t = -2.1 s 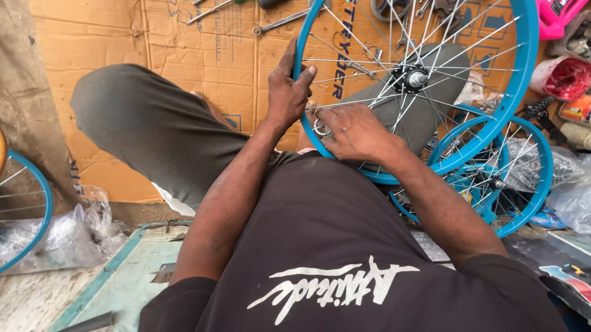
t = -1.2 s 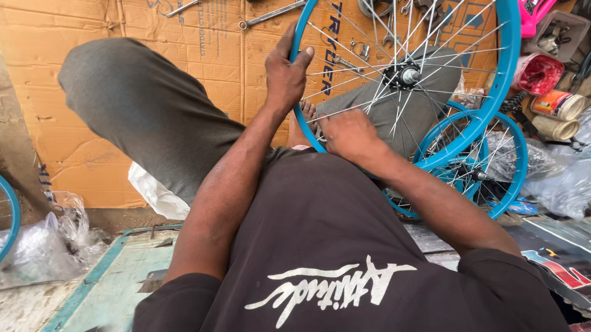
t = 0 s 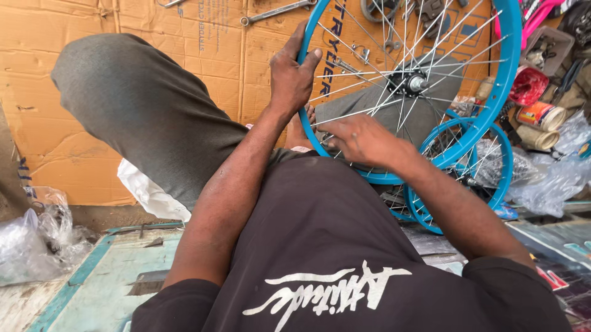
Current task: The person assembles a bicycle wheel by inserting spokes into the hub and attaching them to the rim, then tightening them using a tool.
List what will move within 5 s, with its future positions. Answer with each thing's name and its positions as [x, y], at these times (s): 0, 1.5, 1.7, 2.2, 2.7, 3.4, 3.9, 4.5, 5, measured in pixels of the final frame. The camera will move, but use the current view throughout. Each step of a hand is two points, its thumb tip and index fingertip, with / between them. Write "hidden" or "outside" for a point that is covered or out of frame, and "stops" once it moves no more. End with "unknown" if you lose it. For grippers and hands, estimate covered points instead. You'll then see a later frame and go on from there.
round metal spoke wrench: [328, 141] [323, 134] [326, 136] [326, 138] [322, 135] [325, 138] [317, 115] [312, 118] [310, 115]
right hand: [329, 146]/[319, 127] [331, 147]/[323, 139] [331, 140]/[325, 128] [333, 141]/[333, 128] [330, 143]/[331, 127] [334, 138]/[330, 132] [323, 119]/[316, 108] [311, 126]/[314, 113] [319, 127]/[311, 117]

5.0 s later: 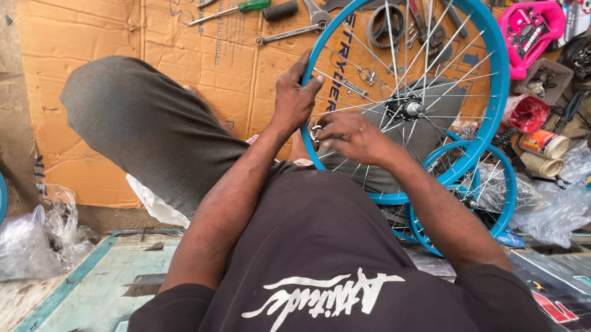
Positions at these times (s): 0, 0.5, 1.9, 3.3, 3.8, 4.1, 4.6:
right hand: [324, 145]/[317, 135] [324, 140]/[321, 123] [327, 139]/[327, 131] [322, 134]/[324, 122] [342, 140]/[334, 129] [327, 134]/[315, 125] [322, 136]/[321, 131]

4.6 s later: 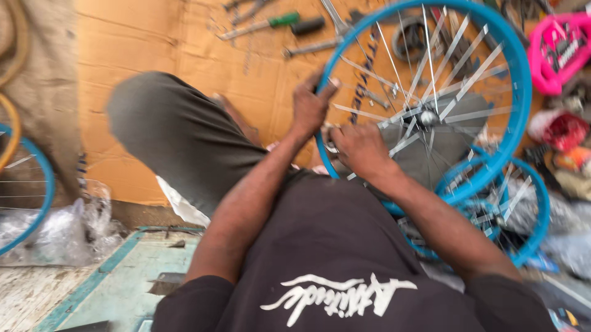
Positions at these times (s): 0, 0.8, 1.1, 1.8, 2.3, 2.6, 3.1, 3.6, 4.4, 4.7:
round metal spoke wrench: [331, 146] [336, 145] [332, 143] [334, 144] [337, 143] [334, 144] [333, 145] [331, 151] [344, 140] [345, 165]
right hand: [340, 145]/[339, 139] [336, 154]/[331, 140] [332, 141]/[341, 137] [336, 151]/[336, 135] [354, 154]/[344, 137] [330, 150]/[335, 136] [341, 158]/[339, 147] [329, 139]/[338, 139] [351, 149]/[350, 141] [362, 165]/[350, 157]

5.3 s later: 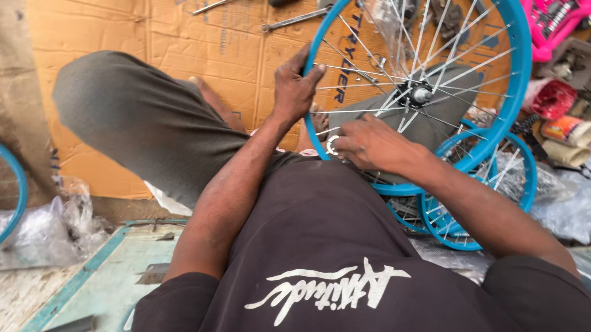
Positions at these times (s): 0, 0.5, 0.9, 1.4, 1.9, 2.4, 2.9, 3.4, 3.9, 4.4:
round metal spoke wrench: [334, 146] [334, 145] [334, 125] [318, 128] [321, 129] [319, 130] [319, 128] [318, 130] [320, 126] [322, 123]
left hand: [322, 65]/[313, 40] [323, 63]/[313, 38] [323, 60]/[314, 34] [320, 61]/[312, 34] [320, 64]/[312, 39] [319, 62]/[308, 37] [320, 60]/[312, 35] [321, 59]/[309, 32] [316, 53]/[305, 27] [316, 54]/[306, 27]
right hand: [345, 156]/[341, 151] [338, 153]/[325, 138] [343, 133]/[339, 122] [320, 125]/[318, 116] [331, 140]/[328, 131] [316, 132]/[323, 123] [320, 130]/[314, 124] [320, 131]/[325, 124] [350, 137]/[343, 125] [332, 124]/[326, 113]

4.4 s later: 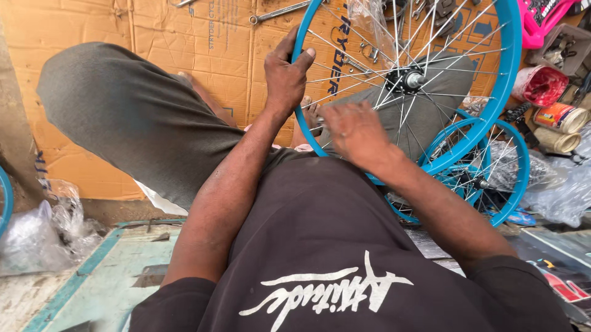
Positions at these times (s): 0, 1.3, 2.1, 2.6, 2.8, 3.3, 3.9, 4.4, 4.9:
blue spoked bicycle wheel: [408, 78] [419, 86] [418, 97] [423, 94] [425, 95] [424, 97] [424, 99] [420, 100] [416, 92]
round metal spoke wrench: [319, 121] [326, 130] [324, 131] [329, 127] [327, 132] [330, 132] [330, 130] [356, 125] [328, 141]
left hand: [311, 51]/[301, 24] [324, 51]/[315, 24] [325, 52]/[319, 24] [329, 52]/[322, 24] [336, 53]/[327, 24] [333, 53]/[325, 25] [335, 53]/[326, 27] [330, 50]/[321, 25] [324, 48]/[317, 23]
right hand: [330, 122]/[323, 111] [329, 130]/[324, 121] [327, 146]/[324, 119] [332, 143]/[337, 139] [337, 124]/[336, 117] [331, 147]/[332, 141] [331, 142]/[326, 115] [363, 137]/[361, 130] [333, 142]/[330, 135]

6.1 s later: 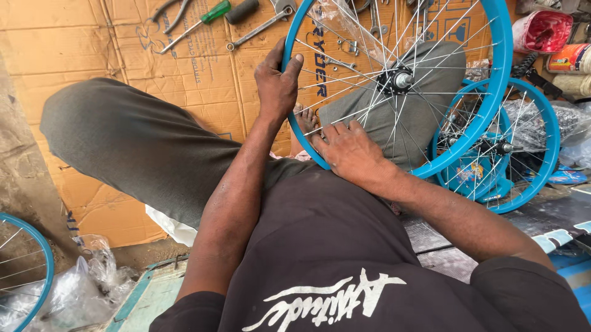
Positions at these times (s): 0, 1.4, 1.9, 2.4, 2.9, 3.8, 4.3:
round metal spoke wrench: [322, 135] [310, 125] [314, 129] [314, 130] [308, 130] [313, 131] [316, 135]
right hand: [329, 150]/[322, 139] [313, 132]/[309, 115] [325, 144]/[319, 136] [316, 145]/[308, 121] [319, 140]/[314, 133] [324, 145]/[317, 137] [316, 145]/[301, 126]

